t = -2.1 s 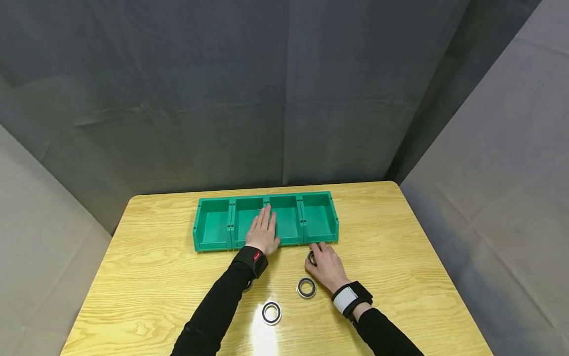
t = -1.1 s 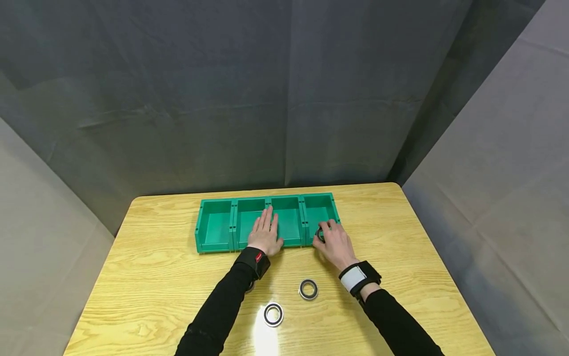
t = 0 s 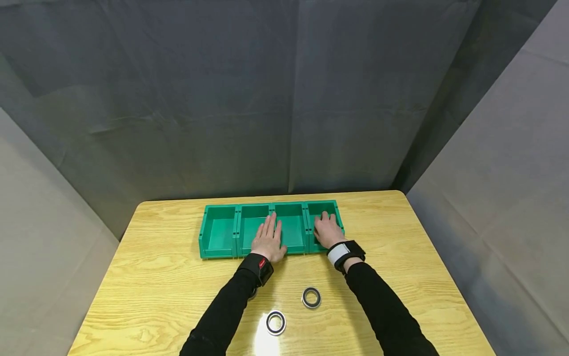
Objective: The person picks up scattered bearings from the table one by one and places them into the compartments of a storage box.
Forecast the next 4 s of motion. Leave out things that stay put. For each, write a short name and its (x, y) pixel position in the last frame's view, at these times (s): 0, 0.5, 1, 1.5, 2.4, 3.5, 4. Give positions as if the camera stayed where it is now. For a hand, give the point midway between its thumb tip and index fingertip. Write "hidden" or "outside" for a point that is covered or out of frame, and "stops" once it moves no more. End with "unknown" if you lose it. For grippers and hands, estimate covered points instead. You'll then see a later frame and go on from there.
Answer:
right hand: (316, 225) (315, 230) (314, 227) (317, 226) (312, 260) (303, 290) (306, 295)

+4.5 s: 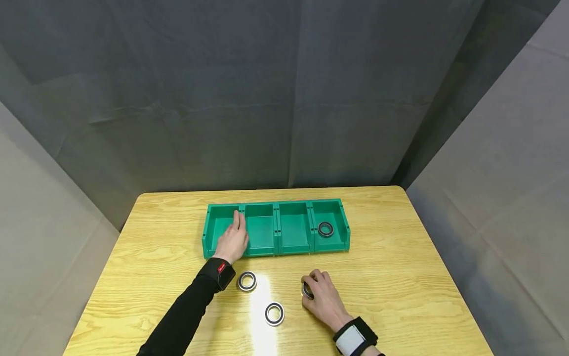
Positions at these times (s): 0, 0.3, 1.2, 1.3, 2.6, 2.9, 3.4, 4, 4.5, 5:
black and silver ring bearing: (310, 290) (310, 276) (297, 239) (296, 237) stops
right hand: (306, 286) (305, 272) (290, 235) (289, 233) (285, 235) (285, 235) (287, 233) (301, 212) (308, 212) (309, 214)

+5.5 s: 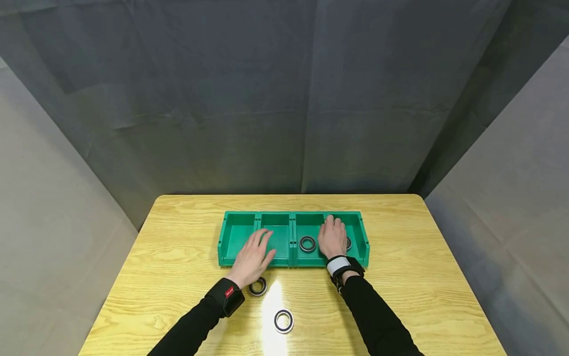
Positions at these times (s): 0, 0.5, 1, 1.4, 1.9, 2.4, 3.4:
black and silver ring bearing: (284, 321) (284, 321) (284, 321) (285, 322) (285, 321) (285, 311) (272, 238)
left hand: (276, 241) (297, 296) (295, 326) (292, 328) (294, 328) (295, 316) (282, 240)

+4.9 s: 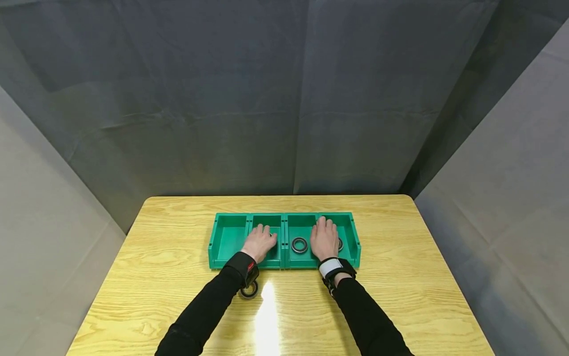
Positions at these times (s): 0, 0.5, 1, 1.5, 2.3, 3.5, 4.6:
black and silver ring bearing: (249, 289) (249, 289) (249, 289) (249, 289) (249, 289) (251, 287) (244, 276)
left hand: (272, 240) (273, 245) (278, 243) (277, 253) (264, 279) (259, 289) (253, 274)

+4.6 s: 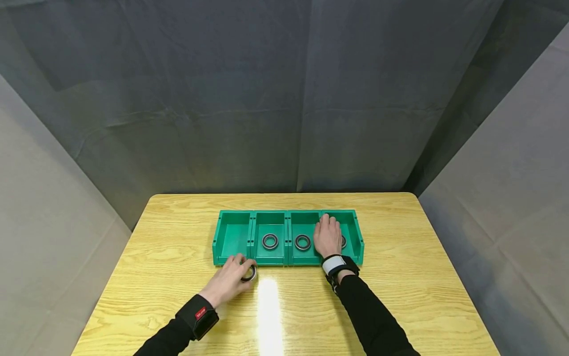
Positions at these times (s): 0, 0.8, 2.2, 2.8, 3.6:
black and silver ring bearing: (248, 273) (233, 253) (237, 240) stops
left hand: (257, 271) (243, 251) (243, 236) stops

